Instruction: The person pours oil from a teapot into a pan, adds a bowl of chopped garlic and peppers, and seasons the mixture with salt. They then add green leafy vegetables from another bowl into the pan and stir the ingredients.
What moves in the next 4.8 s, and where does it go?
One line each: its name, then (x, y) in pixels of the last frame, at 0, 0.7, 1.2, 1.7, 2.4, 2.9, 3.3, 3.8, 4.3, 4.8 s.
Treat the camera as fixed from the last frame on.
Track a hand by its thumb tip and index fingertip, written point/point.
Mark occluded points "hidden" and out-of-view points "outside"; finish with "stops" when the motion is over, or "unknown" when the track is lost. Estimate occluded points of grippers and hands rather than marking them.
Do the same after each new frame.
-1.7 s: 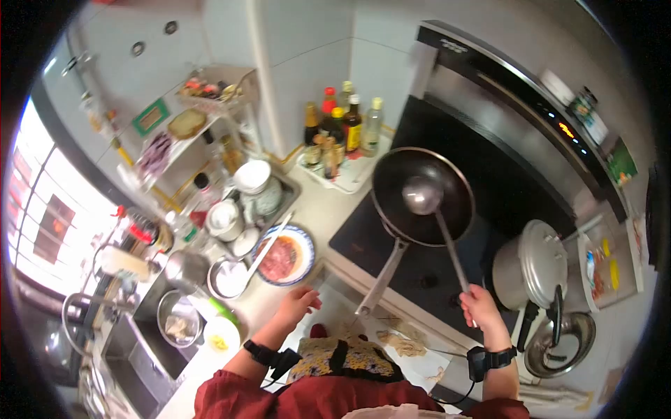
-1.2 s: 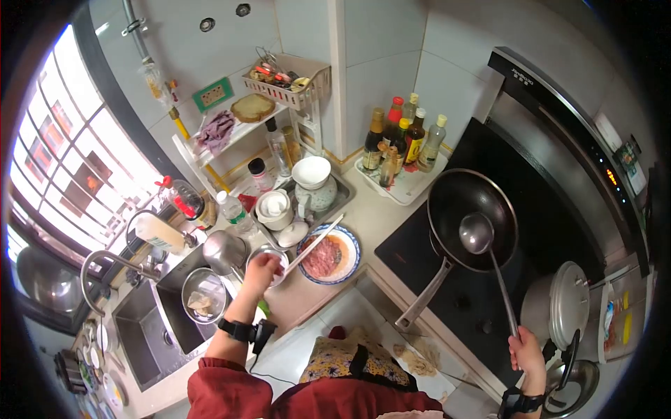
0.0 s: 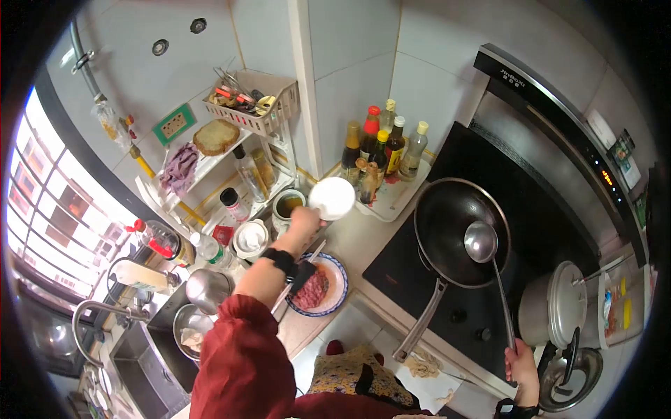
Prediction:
long steel ladle: (497, 270) (493, 270) (507, 246) (472, 258) (505, 255) (506, 255) (510, 265) (528, 267) (545, 277) (545, 285)
small white bowl: (331, 198) (352, 222) stops
floral ceramic teapot: (289, 208) (289, 208) (289, 208) (289, 208) (290, 205) (287, 202) (322, 212) (387, 227) (430, 236) (455, 237)
left hand: (317, 212)/(322, 224) (346, 236)/(351, 238) (335, 229)/(335, 236) (286, 231)/(278, 230) (276, 215)/(278, 218) (266, 217)/(270, 222) (285, 223)/(288, 232) (357, 229)/(356, 241) (424, 221)/(414, 231) (472, 221)/(458, 223)
right hand: (508, 351)/(508, 352) (503, 358)/(504, 353) (508, 318)/(516, 304) (502, 351)/(501, 347) (500, 357)/(511, 343) (501, 352)/(511, 337) (503, 349)/(506, 341) (507, 361)/(518, 346) (512, 378)/(520, 362) (512, 385)/(520, 369)

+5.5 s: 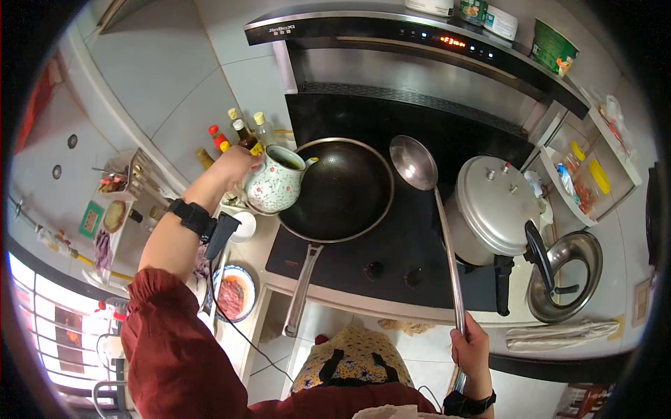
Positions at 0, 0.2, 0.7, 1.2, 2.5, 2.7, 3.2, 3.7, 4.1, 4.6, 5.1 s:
long steel ladle: (439, 204) (432, 203) (421, 206) (409, 232) (407, 224) (407, 224) (407, 226) (400, 227) stops
floral ceramic teapot: (276, 180) (263, 187) (270, 204) (281, 194) (170, 224) (178, 236) (188, 243) (191, 246) stops
left hand: (263, 158)/(257, 166) (251, 167)/(244, 174) (253, 183)/(248, 189) (258, 176)/(256, 185) (154, 241)/(161, 246) (169, 252)/(175, 254) (184, 259)/(189, 258) (187, 261)/(194, 262) (188, 291)/(184, 288) outside outside
right hand: (454, 332)/(459, 309) (451, 330)/(454, 308) (446, 331)/(449, 309) (458, 321)/(463, 303) (443, 283)/(452, 267) (440, 294)/(449, 277) (444, 312)/(454, 295) (430, 316)/(439, 303) (386, 288)/(390, 279) (333, 322)/(333, 311) outside

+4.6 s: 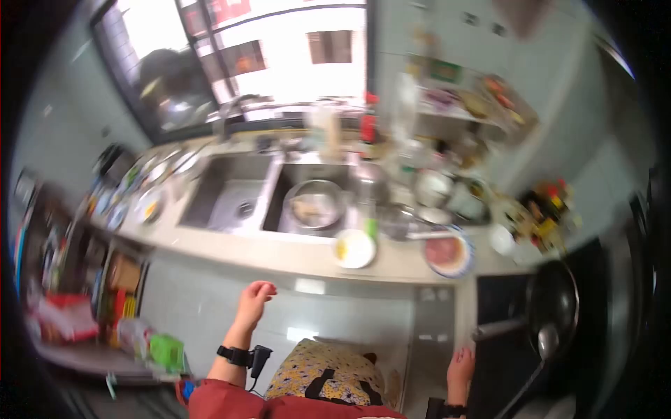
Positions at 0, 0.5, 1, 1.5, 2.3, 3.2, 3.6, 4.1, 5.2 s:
blue-rimmed bowl of chopped garlic and peppers: hidden (117, 197) (117, 197) (117, 197) (118, 195) (123, 238) (168, 297) (276, 328) (497, 329)
left hand: (267, 286)/(272, 287) (149, 325)/(150, 323) (106, 267)/(108, 266) (100, 214)/(102, 216) (115, 201)/(118, 203) (121, 232)/(123, 237) (165, 271)/(180, 283) (276, 294)/(292, 307) (489, 296)/(489, 301)
right hand: (456, 353)/(462, 350) (240, 303)/(238, 299) (136, 257)/(138, 254) (124, 225)/(126, 224) (111, 222)/(113, 222) (127, 250)/(136, 243) (173, 321)/(183, 313) (286, 369)/(301, 360) (505, 363)/(507, 355)

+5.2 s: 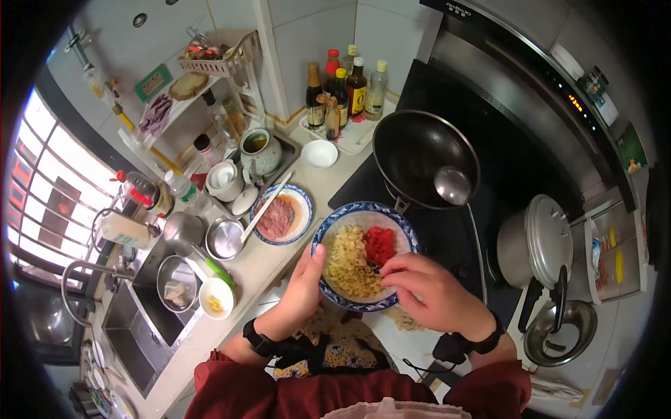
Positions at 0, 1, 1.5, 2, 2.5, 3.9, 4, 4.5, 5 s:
blue-rimmed bowl of chopped garlic and peppers: (365, 257) (356, 205) (408, 215) (498, 208) (507, 230) (402, 186) (392, 179) (378, 168) (378, 166)
black stove knob: hidden hidden hidden (443, 255) hidden hidden hidden hidden (429, 247)
left hand: (314, 245)/(333, 237) (313, 189)/(326, 190) (365, 207)/(377, 209) (446, 279)/(450, 267) (461, 249)/(462, 240) (368, 162)/(379, 168) (360, 161)/(370, 167) (348, 159)/(356, 160) (350, 155)/(355, 160)
right hand: (400, 292)/(392, 284) (428, 235)/(431, 243) (450, 215)/(429, 212) (526, 218)/(510, 209) (529, 240)/(514, 232) (457, 182)/(459, 167) (446, 182)/(448, 161) (394, 197)/(395, 184) (391, 187)/(391, 180)

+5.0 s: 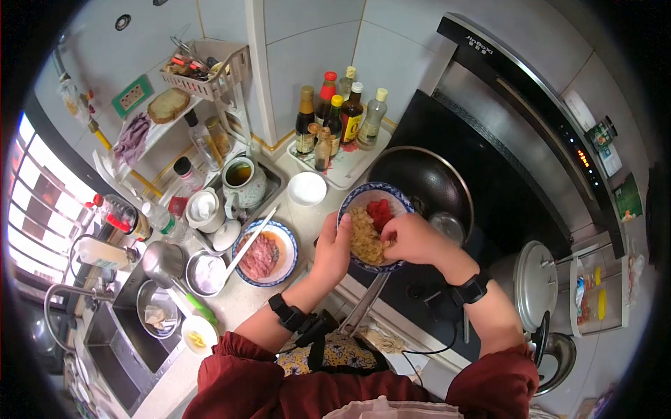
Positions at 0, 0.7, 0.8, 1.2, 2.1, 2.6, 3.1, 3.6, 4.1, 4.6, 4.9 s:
blue-rimmed bowl of chopped garlic and peppers: (375, 226) (348, 225) (344, 228) (339, 234) (337, 330) (349, 365) (365, 318) (335, 285) (337, 340) (320, 355) (330, 349)
left hand: (345, 216)/(350, 216) (312, 218)/(323, 218) (307, 221)/(317, 221) (299, 228)/(309, 225) (300, 322)/(315, 314) (311, 361)/(323, 349) (323, 309)/(338, 300) (288, 276)/(306, 272) (290, 332)/(314, 319) (273, 346)/(295, 338) (283, 343)/(303, 336)
right hand: (388, 253)/(387, 242) (422, 198)/(424, 196) (424, 202)/(424, 198) (426, 194)/(421, 190) (324, 348)/(331, 327) (326, 358)/(327, 346) (355, 310)/(353, 304) (425, 201)/(426, 196) (355, 344)/(353, 339) (436, 218)/(432, 202) (335, 357)/(334, 341)

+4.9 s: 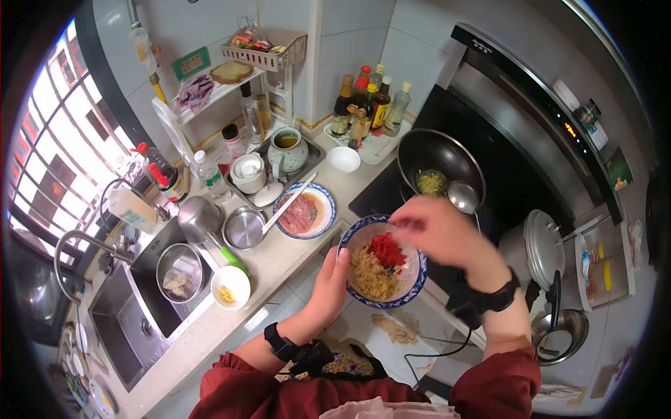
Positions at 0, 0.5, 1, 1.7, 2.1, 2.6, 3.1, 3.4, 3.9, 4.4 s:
blue-rimmed bowl of chopped garlic and peppers: (382, 261) (389, 266) (406, 229) (391, 223) (405, 242) (414, 229) (396, 204) (391, 201) (416, 203) (423, 188)
left hand: (341, 252)/(355, 253) (355, 255)/(366, 258) (366, 211)/(376, 220) (352, 206)/(362, 211) (369, 222)/(383, 228) (379, 210)/(391, 217) (364, 185)/(375, 194) (358, 182)/(368, 194) (384, 178)/(393, 190) (400, 166)/(403, 178)
right hand: (399, 236)/(397, 224) (365, 262)/(369, 256) (441, 160)/(442, 160) (454, 164)/(449, 157) (405, 239)/(395, 237) (419, 217)/(413, 214) (446, 165)/(442, 161) (460, 162)/(457, 161) (463, 167)/(458, 158) (435, 194)/(427, 186)

